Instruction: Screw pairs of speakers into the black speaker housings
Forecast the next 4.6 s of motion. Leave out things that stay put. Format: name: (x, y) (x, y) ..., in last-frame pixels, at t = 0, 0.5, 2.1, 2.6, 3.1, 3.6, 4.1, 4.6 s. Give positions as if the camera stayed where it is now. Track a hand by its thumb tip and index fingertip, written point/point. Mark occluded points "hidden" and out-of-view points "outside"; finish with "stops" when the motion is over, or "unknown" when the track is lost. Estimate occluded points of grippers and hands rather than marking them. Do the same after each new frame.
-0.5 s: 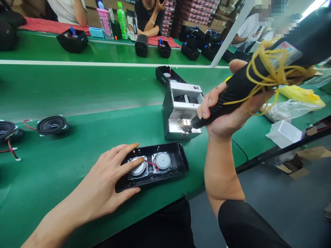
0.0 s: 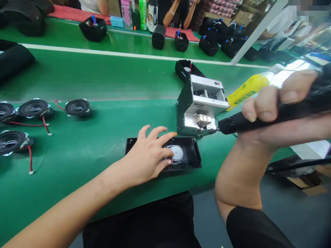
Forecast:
black electric screwdriver with yellow bands: (266, 99) (223, 130) hidden hidden (316, 71) (309, 70) (328, 93) hidden
left hand: (169, 158)/(171, 158) (153, 150)/(156, 152) (157, 155)/(158, 151) (157, 156)/(158, 152) (144, 178)/(151, 151) (143, 177)/(148, 152) (143, 175)/(148, 153) (146, 179)/(149, 151)

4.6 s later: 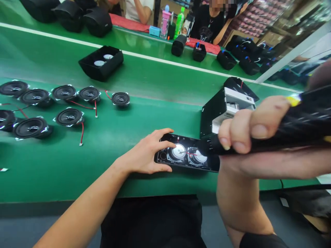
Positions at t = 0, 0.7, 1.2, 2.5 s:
black electric screwdriver with yellow bands: (282, 124) (222, 129) (225, 128) (241, 131)
left hand: (172, 172)/(176, 148) (173, 170)/(178, 151) (173, 169)/(177, 151) (175, 157)/(174, 157)

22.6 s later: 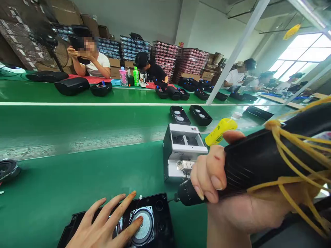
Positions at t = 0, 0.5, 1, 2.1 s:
black electric screwdriver with yellow bands: (264, 158) (182, 152) (168, 155) (178, 156)
right hand: (303, 157)/(230, 137) (193, 168)/(156, 153) (180, 163)/(154, 172) (190, 165)/(159, 174)

